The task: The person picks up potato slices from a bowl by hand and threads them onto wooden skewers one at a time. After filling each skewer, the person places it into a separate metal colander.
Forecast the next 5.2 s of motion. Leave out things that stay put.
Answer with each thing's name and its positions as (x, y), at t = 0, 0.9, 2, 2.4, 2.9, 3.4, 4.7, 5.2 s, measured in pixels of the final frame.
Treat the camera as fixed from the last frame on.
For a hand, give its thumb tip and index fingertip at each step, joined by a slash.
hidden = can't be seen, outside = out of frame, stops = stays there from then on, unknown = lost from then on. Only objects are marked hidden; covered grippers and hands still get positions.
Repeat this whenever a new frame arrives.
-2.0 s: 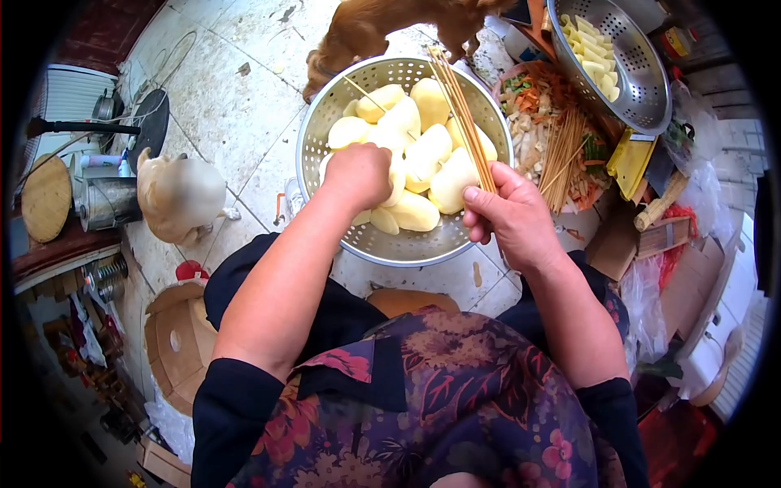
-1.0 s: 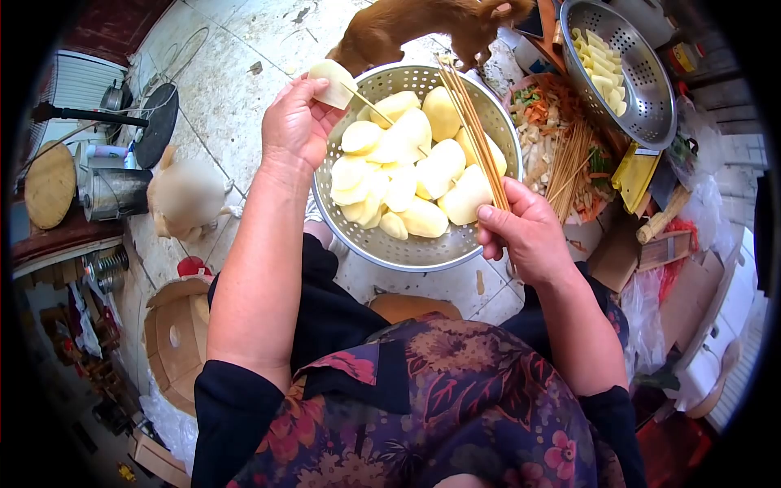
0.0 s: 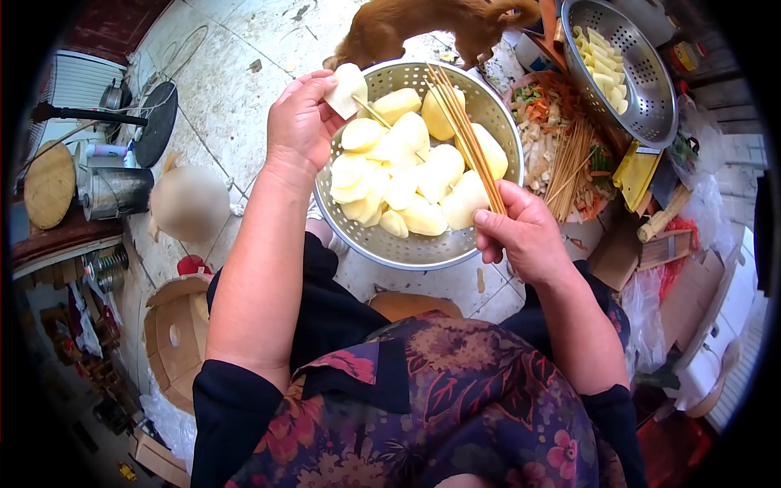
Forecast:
bunch of wooden skewers: (471, 143) (480, 137) (492, 133) (499, 136) (496, 135) (496, 133) (479, 143) (480, 143)
wooden skewer: (416, 152) (427, 143) (435, 145) (443, 140) (440, 142) (440, 143) (416, 160) (416, 157)
potato slice: (347, 90) (389, 97) (401, 105) (405, 105) (402, 106) (404, 106) (380, 132) (382, 129)
potato slice: hidden hidden hidden hidden (405, 185) (406, 178) (330, 95) (336, 92)
left hand: (322, 78)/(328, 72) (405, 107)/(395, 87) (375, 93)/(382, 100) (393, 218)/(395, 214) (394, 173)/(395, 169) (391, 176)/(393, 172) (323, 85)/(325, 76) (327, 82)/(330, 75)
right hand: (476, 211)/(467, 202) (479, 204)/(473, 200) (489, 195)/(482, 190) (496, 194)/(488, 187) (494, 194)/(487, 190) (493, 196)/(487, 192) (486, 210)/(479, 210) (485, 208)/(479, 208)

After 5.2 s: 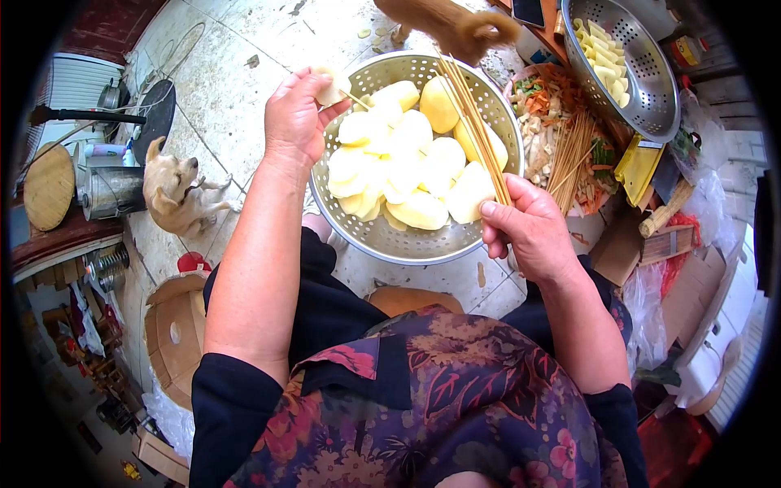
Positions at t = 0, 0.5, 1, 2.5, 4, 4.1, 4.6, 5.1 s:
bunch of wooden skewers: (478, 135) (472, 136) (469, 139) (537, 148) (464, 134) stops
wooden skewer: (412, 150) (414, 149) (411, 152) (499, 135) stops
wooden skewer: hidden hidden hidden hidden (442, 130) (440, 130) (433, 137) (425, 144)
potato slice: (378, 122) (380, 119) (378, 122) (488, 115) stops
potato slice: (332, 85) (347, 91) (350, 92) (476, 100) stops
potato slice: hidden hidden hidden hidden (409, 172) (409, 172) (407, 134) (381, 99)
left hand: (323, 75)/(325, 68) (329, 75)/(341, 71) (336, 79)/(347, 80) (393, 111)/(386, 102) (405, 182)/(397, 165) (406, 183)/(395, 163) (408, 145)/(401, 141) (378, 88)/(380, 79)
right hand: (484, 201)/(478, 201) (479, 204)/(470, 198) (474, 208)/(465, 201) (533, 190)/(526, 186) (487, 196)/(472, 193) (485, 197)/(471, 195) (480, 201)/(473, 204) (472, 201)/(465, 191)

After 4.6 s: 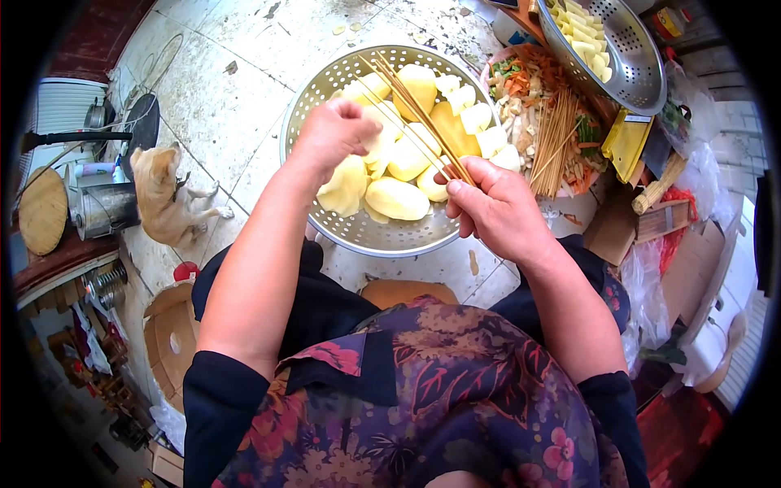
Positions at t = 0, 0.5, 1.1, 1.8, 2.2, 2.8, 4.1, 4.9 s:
bunch of wooden skewers: (425, 121) (429, 117) (430, 118) (428, 117) (433, 112) (451, 107) (461, 104) (463, 107)
wooden skewer: (398, 126) (391, 133) (394, 134) (394, 133) (393, 120) (397, 109) stops
potato slice: (378, 126) (345, 92) (359, 98) (367, 101) (377, 101) (434, 156) (444, 164) (446, 165)
left hand: (379, 136)/(372, 133) (340, 82)/(343, 73) (343, 83)/(349, 77) (356, 86)/(360, 86) (362, 84)/(366, 83) (417, 127)/(419, 134) (409, 193)/(396, 177) (380, 145)/(373, 147)
right hand: (452, 186)/(446, 190) (443, 187)/(436, 178) (447, 188)/(440, 181) (442, 190)/(435, 181) (444, 174)/(439, 177) (446, 166)/(440, 163) (461, 170)/(453, 170) (463, 170)/(456, 168)

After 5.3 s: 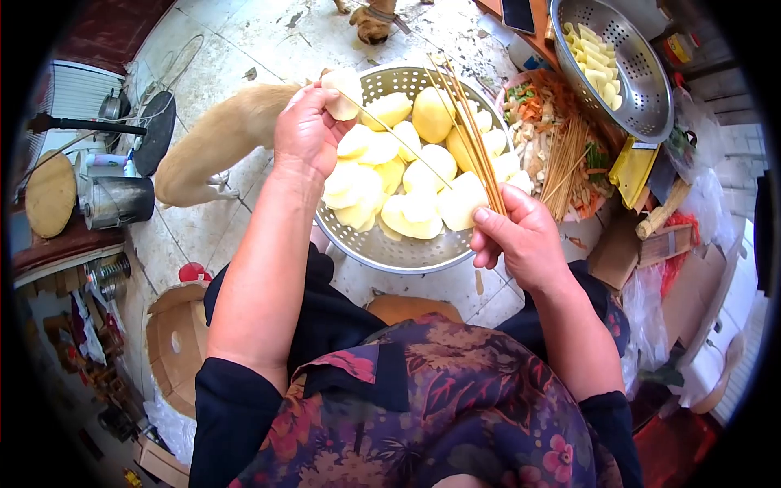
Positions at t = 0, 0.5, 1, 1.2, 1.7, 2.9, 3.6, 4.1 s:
bunch of wooden skewers: (475, 140) (473, 139) (474, 140) (473, 140) (481, 134) (490, 135) (471, 138) (478, 138)
wooden skewer: (402, 143) (400, 147) (404, 147) (404, 147) (427, 138) (429, 139) (399, 144) (410, 144)
potato slice: (343, 94) (319, 85) (341, 93) (342, 93) (436, 146) (444, 156) (431, 168) (439, 167)
potato slice: hidden hidden hidden hidden hidden (405, 147) (319, 87) (335, 85)
left hand: (332, 93)/(339, 78) (306, 86)/(305, 76) (324, 88)/(329, 79) (321, 85)/(323, 77) (423, 131)/(427, 136) (407, 149)/(398, 151) (311, 85)/(310, 78) (325, 82)/(324, 74)
right hand: (478, 210)/(473, 210) (480, 211)/(470, 204) (480, 209)/(472, 204) (480, 209)/(471, 206) (480, 198)/(471, 193) (488, 196)/(478, 192) (477, 208)/(469, 204) (483, 206)/(475, 201)

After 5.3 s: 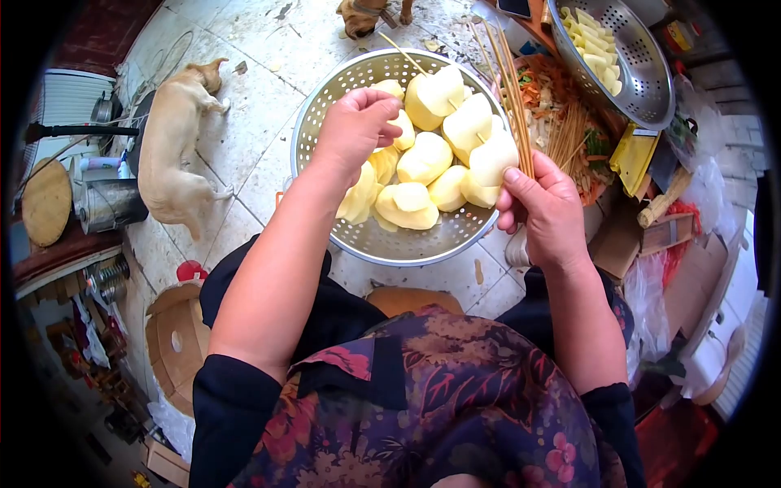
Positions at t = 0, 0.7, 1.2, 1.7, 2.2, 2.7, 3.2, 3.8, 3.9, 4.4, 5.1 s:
bunch of wooden skewers: (515, 105) (532, 104) (501, 117) (489, 124) (489, 121) (480, 127) (475, 130) (491, 126) (501, 120) (505, 118) (492, 125)
wooden skewer: (449, 102) (465, 102) (429, 129) (410, 136) (410, 134) (409, 140) (410, 142) (425, 133) (431, 129) (436, 126) (420, 133)
potato slice: (493, 160) (508, 160) (487, 183) (476, 192) (478, 190) (470, 195) (470, 200) (477, 188) (485, 181) (487, 179) (478, 188)
potato slice: (469, 123) (482, 120) (453, 147) (440, 156) (441, 156) (436, 160) (437, 164) (447, 152) (452, 147) (456, 146) (447, 152)
potato slice: (441, 91) (453, 86) (419, 117) (403, 126) (406, 125) (401, 127) (404, 132) (416, 120) (419, 119) (424, 119) (416, 123)
potato slice: hidden (429, 163) (360, 72) (307, 74) (310, 69) (331, 76) (340, 81) (385, 96) (389, 92) (396, 91) (385, 101)
potato slice: hidden hidden hidden hidden hidden hidden hidden hidden hidden (411, 191) (347, 84)
left hand: (398, 100)/(394, 102) (433, 159)/(421, 143) (353, 84)/(354, 75) (293, 76)/(298, 63) (294, 67)/(297, 56) (309, 65)/(318, 58) (320, 67)/(333, 63) (369, 80)/(381, 84) (367, 78)/(376, 84) (416, 200)/(401, 185) (335, 73)/(336, 66)
right hand: (508, 170)/(498, 161) (524, 169)/(514, 163) (505, 192)/(491, 187) (495, 199)/(483, 192) (495, 198)/(484, 192) (487, 204)/(474, 193) (485, 210)/(473, 201) (492, 199)/(481, 190) (501, 191)/(490, 184) (504, 187)/(493, 179) (494, 195)/(484, 191)

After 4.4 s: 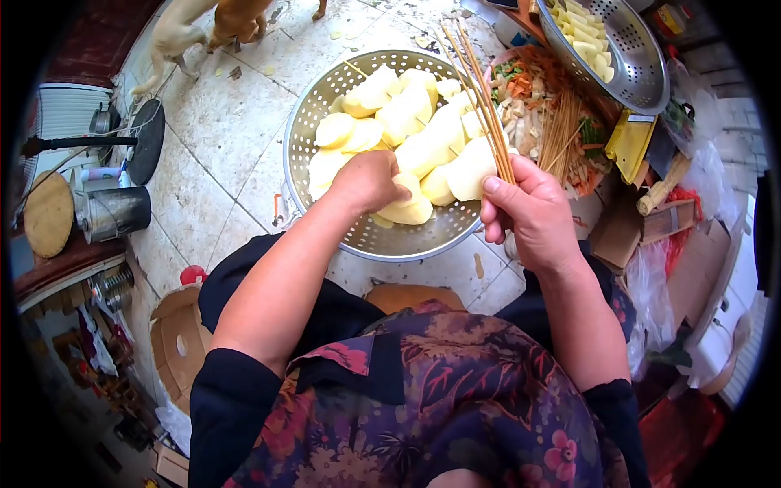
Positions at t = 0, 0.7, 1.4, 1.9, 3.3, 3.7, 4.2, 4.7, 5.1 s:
bunch of wooden skewers: (487, 107) (474, 115) (466, 118) (462, 121) (463, 123) (494, 112) (524, 117) (521, 124) (515, 114)
wooden skewer: (419, 120) (403, 127) (398, 133) (396, 136) (404, 132) (426, 115) (482, 113) (483, 121) (483, 123)
potato slice: (472, 170) (464, 179) (461, 183) (456, 185) (457, 185) (478, 167) (514, 158) (514, 165) (511, 167)
potato slice: (439, 138) (431, 145) (426, 152) (422, 153) (426, 153) (447, 132) (497, 132) (498, 139) (497, 141)
potato slice: (406, 113) (399, 118) (395, 124) (390, 125) (398, 123) (420, 105) (480, 108) (479, 116) (479, 119)
potato slice: (377, 88) (362, 96) (351, 101) (345, 104) (362, 99) (390, 84) (460, 90) (456, 100) (457, 104)
potato slice: (403, 187) (332, 84) (310, 72) (323, 81) (350, 84) (366, 73) (446, 76) (443, 86) (442, 91)
left hand: (408, 195)/(392, 181) (320, 74)/(321, 67) (291, 70)/(293, 61) (301, 70)/(308, 64) (360, 88)/(345, 75) (358, 88)/(342, 80) (355, 103)/(347, 69) (334, 86)/(342, 61) (320, 83)/(337, 68)
right hand: (490, 177)/(479, 169) (480, 185)/(471, 182) (477, 188)/(467, 185) (471, 193)/(460, 187) (470, 195)/(461, 187) (490, 178)/(479, 175) (525, 164)/(519, 163) (529, 174)/(522, 168) (531, 169)/(524, 162)

